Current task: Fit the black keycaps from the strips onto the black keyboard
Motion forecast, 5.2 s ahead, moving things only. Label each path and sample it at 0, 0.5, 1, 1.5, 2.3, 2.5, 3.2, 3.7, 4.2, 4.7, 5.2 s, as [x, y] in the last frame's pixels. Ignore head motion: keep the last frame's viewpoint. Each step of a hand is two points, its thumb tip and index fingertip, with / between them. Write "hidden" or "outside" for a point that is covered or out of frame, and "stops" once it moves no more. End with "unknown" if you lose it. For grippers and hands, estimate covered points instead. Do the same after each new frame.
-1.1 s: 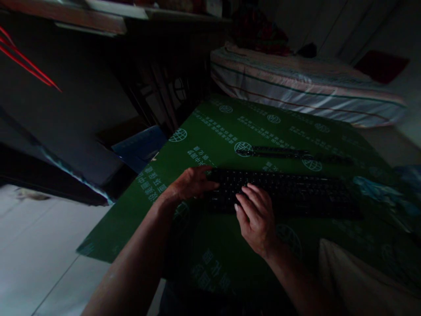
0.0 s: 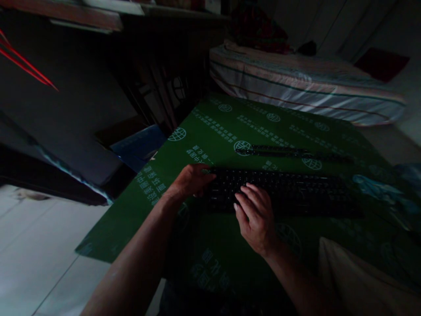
black keycap: hidden hidden hidden hidden hidden hidden [253, 150] [254, 143] [243, 192] [238, 198] [237, 198]
left hand: [215, 177]/[212, 171] [217, 183]/[212, 170] [218, 187]/[213, 169] [218, 197]/[213, 165] [215, 181]/[211, 165] [213, 180]/[209, 167] [212, 179]/[209, 169] [213, 180]/[211, 169] [216, 182]/[213, 169] stops
right hand: [239, 206]/[234, 196] [239, 206]/[234, 196] [240, 205]/[235, 197] [240, 206]/[234, 196] [260, 159]/[255, 157] [258, 146]/[255, 147] [251, 148]/[250, 148] [251, 145]/[251, 145] [245, 196]/[240, 194] [242, 202]/[236, 201] [241, 201]/[235, 201]

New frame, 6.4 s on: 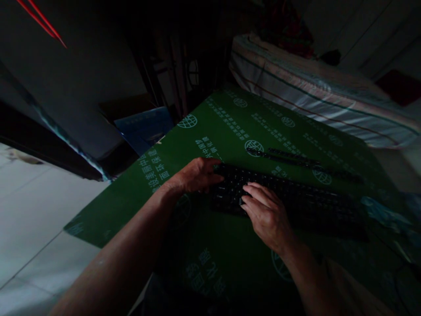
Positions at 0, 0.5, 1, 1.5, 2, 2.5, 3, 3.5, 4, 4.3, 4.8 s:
left hand: [225, 180]/[223, 164] [225, 180]/[224, 163] [226, 178]/[223, 164] [226, 178]/[223, 163] [226, 178]/[222, 163] [225, 177]/[221, 162] [224, 172]/[218, 161] [224, 167]/[221, 161] stops
right hand: [246, 204]/[239, 203] [248, 204]/[240, 202] [240, 212]/[238, 199] [236, 214]/[238, 198] [237, 215]/[239, 201] [241, 214]/[244, 202] [240, 210]/[243, 200] [237, 210]/[244, 195] [244, 202]/[250, 187] [247, 199]/[253, 182] [250, 193]/[255, 177]

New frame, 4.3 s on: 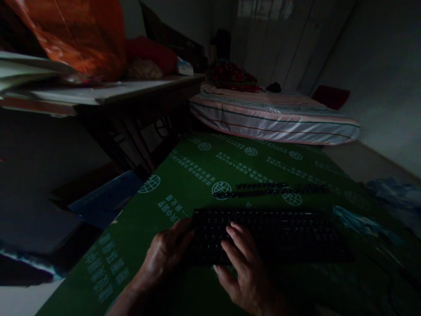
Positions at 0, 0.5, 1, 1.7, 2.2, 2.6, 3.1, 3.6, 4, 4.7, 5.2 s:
black keycap: hidden hidden hidden [239, 187] [239, 187] [233, 207] [232, 236] [230, 237] [230, 237] [230, 238] hidden
right hand: [221, 267]/[222, 245] [225, 255]/[224, 236] [241, 214]/[235, 208] [238, 189]/[238, 192] [238, 189]/[238, 191] [233, 208]/[232, 208] [234, 237]/[230, 238] [232, 238]/[229, 239] [232, 239]/[229, 239] [232, 243]/[228, 240] [228, 249]/[227, 237]

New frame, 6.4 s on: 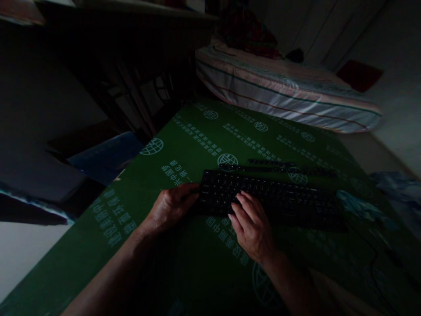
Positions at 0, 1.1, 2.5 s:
right hand: [234, 216]/[231, 205] [243, 208]/[241, 200] [246, 198]/[244, 199]

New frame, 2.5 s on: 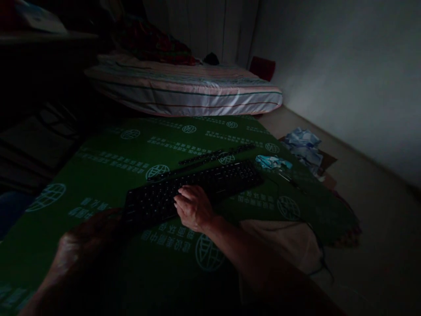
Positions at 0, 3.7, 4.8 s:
left hand: [117, 223]/[121, 215] [119, 203]/[122, 199] unknown
right hand: [176, 204]/[177, 205] [174, 203]/[169, 200] [181, 170]/[181, 170]

